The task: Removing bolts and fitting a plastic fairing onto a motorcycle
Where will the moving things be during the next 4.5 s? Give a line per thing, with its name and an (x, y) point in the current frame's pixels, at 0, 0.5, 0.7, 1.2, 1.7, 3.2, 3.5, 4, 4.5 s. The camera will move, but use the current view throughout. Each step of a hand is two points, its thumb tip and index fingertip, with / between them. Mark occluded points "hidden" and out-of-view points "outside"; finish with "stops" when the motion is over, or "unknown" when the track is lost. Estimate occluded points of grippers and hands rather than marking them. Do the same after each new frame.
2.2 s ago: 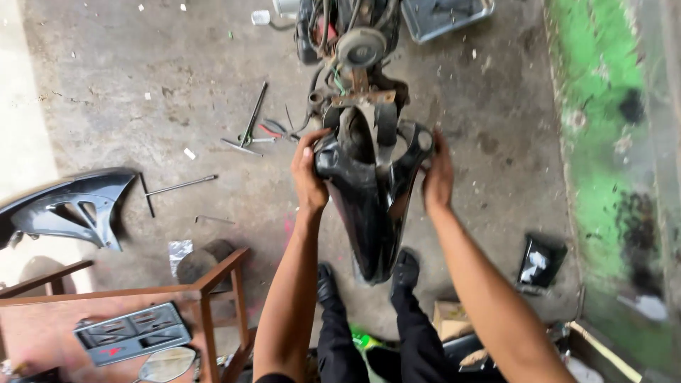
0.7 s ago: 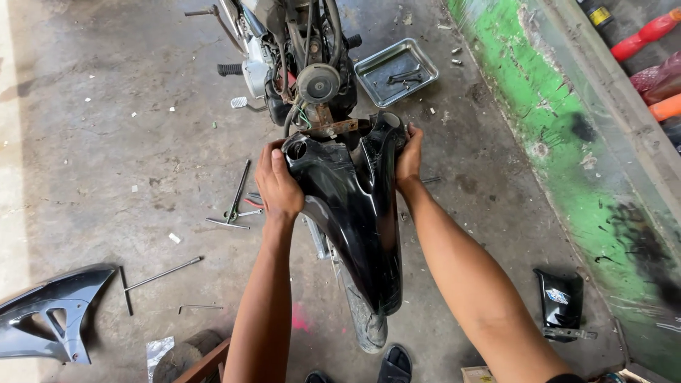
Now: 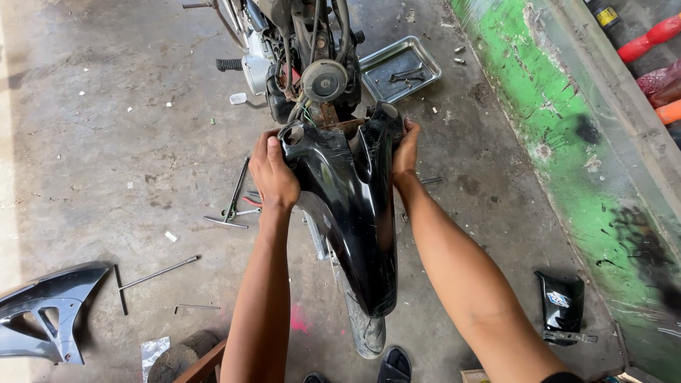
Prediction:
glossy black front fender: (351, 202) (359, 191) (360, 191) (354, 196) (364, 192) (362, 217) (374, 208) (420, 181) (436, 162)
left hand: (269, 140)/(290, 134) (280, 149)/(292, 141) (284, 151)/(295, 140) (276, 149)/(292, 142) (292, 156)/(298, 145) (308, 241)/(286, 224) (350, 238)/(325, 223) (409, 223)/(362, 215) (416, 206)/(382, 205)
right hand: (410, 116)/(389, 117) (405, 102)/(392, 105) (405, 102)/(391, 106) (407, 111)/(389, 119) (407, 105)/(390, 125) (365, 239)/(406, 190) (382, 228)/(412, 176) (444, 201)/(456, 149) (479, 165)/(468, 115)

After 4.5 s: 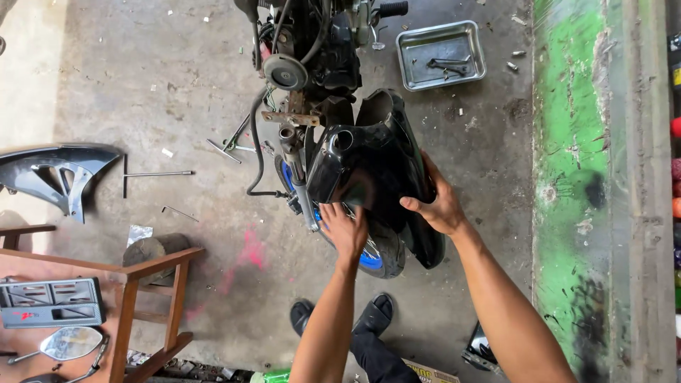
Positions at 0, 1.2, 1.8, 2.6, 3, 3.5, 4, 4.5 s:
glossy black front fender: (383, 176) (380, 154) (361, 146) (349, 150) (350, 149) (345, 153) (344, 151) (339, 152)
left hand: (361, 206)/(334, 194) (355, 164)/(307, 154) (351, 160)/(294, 153) (333, 170)/(282, 160) (330, 169)/(274, 140) (324, 161)/(287, 126) (320, 170)/(268, 120) (309, 169)/(268, 126)
right hand: (395, 198)/(418, 146) (408, 176)/(400, 136) (392, 171)/(380, 142) (378, 174)/(366, 131) (378, 177)/(365, 134) (373, 183)/(365, 145) stops

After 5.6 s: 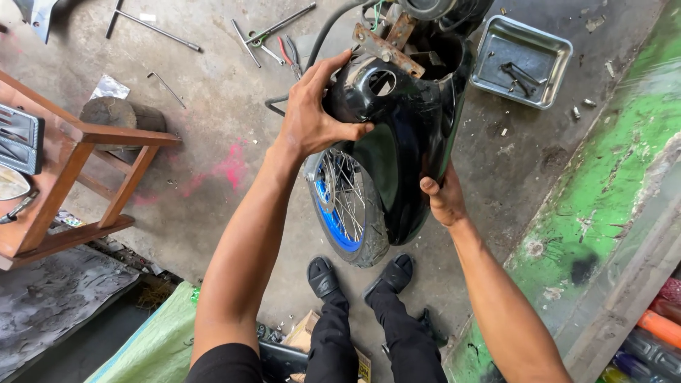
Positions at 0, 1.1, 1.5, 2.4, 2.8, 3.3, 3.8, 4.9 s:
glossy black front fender: (404, 133) (409, 134) (407, 136) (406, 137) (405, 144) (386, 153) (358, 148) (345, 146)
left hand: (369, 128)/(351, 54) (377, 118)/(352, 67) (371, 114)/(355, 71) (376, 99)/(354, 77) (372, 101)/(352, 73) (365, 69)/(352, 61) (345, 40)/(336, 35) (333, 23)/(343, 15)
right hand: (420, 181)/(423, 141) (450, 151)/(430, 135) (448, 76)/(456, 54) (444, 62)/(440, 39) (450, 54)/(432, 39) (460, 80)/(425, 63) (451, 68)/(444, 52) (435, 72)/(422, 54)

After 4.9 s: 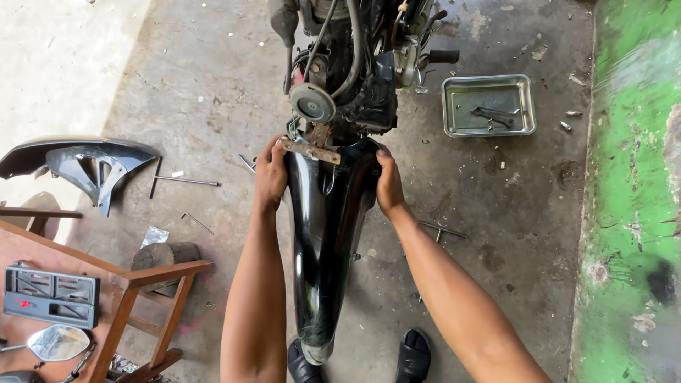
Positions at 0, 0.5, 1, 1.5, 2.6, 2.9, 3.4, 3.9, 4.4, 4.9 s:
glossy black front fender: (323, 229) (316, 234) (317, 235) (317, 237) (317, 241) (316, 235) (314, 238) (316, 231) (292, 223) (281, 198)
front wheel with blue rim and fork: (317, 277) hidden hidden hidden hidden hidden hidden hidden (308, 276) (285, 253)
left hand: (282, 142)/(291, 133) (280, 137)/(291, 135) (285, 134)/(299, 140) (270, 154)/(284, 168) (280, 144)/(288, 152) (278, 150)/(285, 148) (274, 148)/(281, 164) (272, 150)/(281, 168) (268, 134)/(277, 149) (253, 187)/(236, 178)
right hand: (376, 148)/(365, 138) (384, 154)/(366, 160) (380, 146)/(371, 157) (389, 152)/(367, 172) (362, 169)/(363, 155) (366, 172)/(366, 161) (367, 168)/(364, 160) (365, 164)/(365, 155) (344, 180)/(361, 162) (320, 185)/(350, 169)

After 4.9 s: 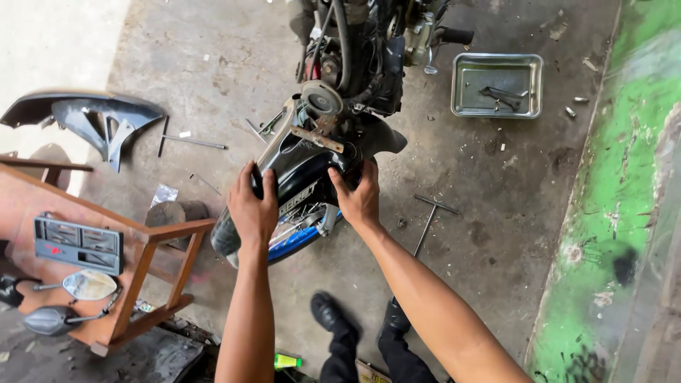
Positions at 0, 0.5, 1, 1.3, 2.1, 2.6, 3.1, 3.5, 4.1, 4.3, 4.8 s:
glossy black front fender: (293, 181) (271, 182) (282, 180) (289, 183) (302, 171) (327, 181) (327, 181) (330, 182) (326, 177) stops
front wheel with blue rim and fork: (289, 221) (290, 218) (296, 209) (298, 195) stops
left hand: (269, 172)/(253, 161) (288, 171)/(275, 150) (357, 179)/(324, 166) (363, 171)/(328, 165) (359, 168)/(335, 168) (357, 184)/(350, 178) (351, 169)/(341, 175) (354, 175)/(351, 177) (344, 183)/(351, 171) (351, 183)/(349, 169) (354, 185)/(349, 173)
right hand: (328, 172)/(356, 156) (317, 172)/(347, 164) (342, 179)/(364, 171) (380, 171)/(374, 154) (369, 166)/(372, 131) (371, 167)/(376, 139) stops

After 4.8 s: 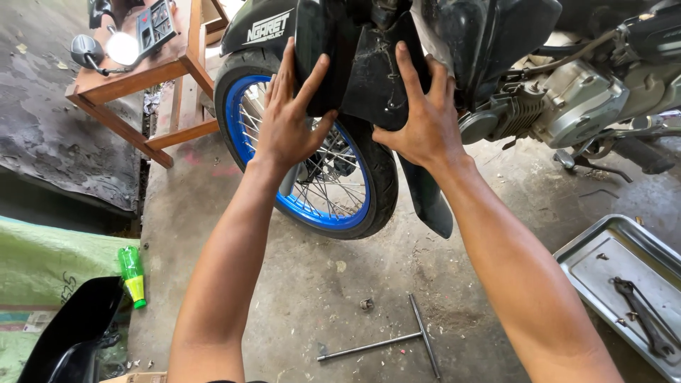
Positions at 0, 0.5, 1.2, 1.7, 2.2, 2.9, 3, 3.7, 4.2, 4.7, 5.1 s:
glossy black front fender: (296, 30) (295, 27) (289, 35) (257, 48) (257, 61) (297, 96) (303, 106) (342, 122) (342, 120) (330, 93) (296, 60)
front wheel with blue rim and fork: (308, 149) (308, 149) (308, 146) (298, 150) (291, 170) (303, 206) (301, 216) (319, 220) stops
left hand: (329, 115)/(324, 59) (353, 33)/outside (303, 131)/(291, 121) (307, 140)/(297, 139) (325, 157)/(307, 157) (358, 171)/(344, 169) (361, 177)/(347, 166) (425, 344)/(396, 349) (306, 43)/(325, 57) outside outside
right hand: (376, 127)/(398, 49) (378, 129)/(400, 49) (358, 116)/(398, 54) (308, 82)/(325, 22) (335, 88)/(351, 25) (387, 90)/(423, 44) (383, 95)/(430, 45) (423, 91)/(457, 43) (425, 72)/(452, 17) (358, 29)/outside (338, 17)/outside

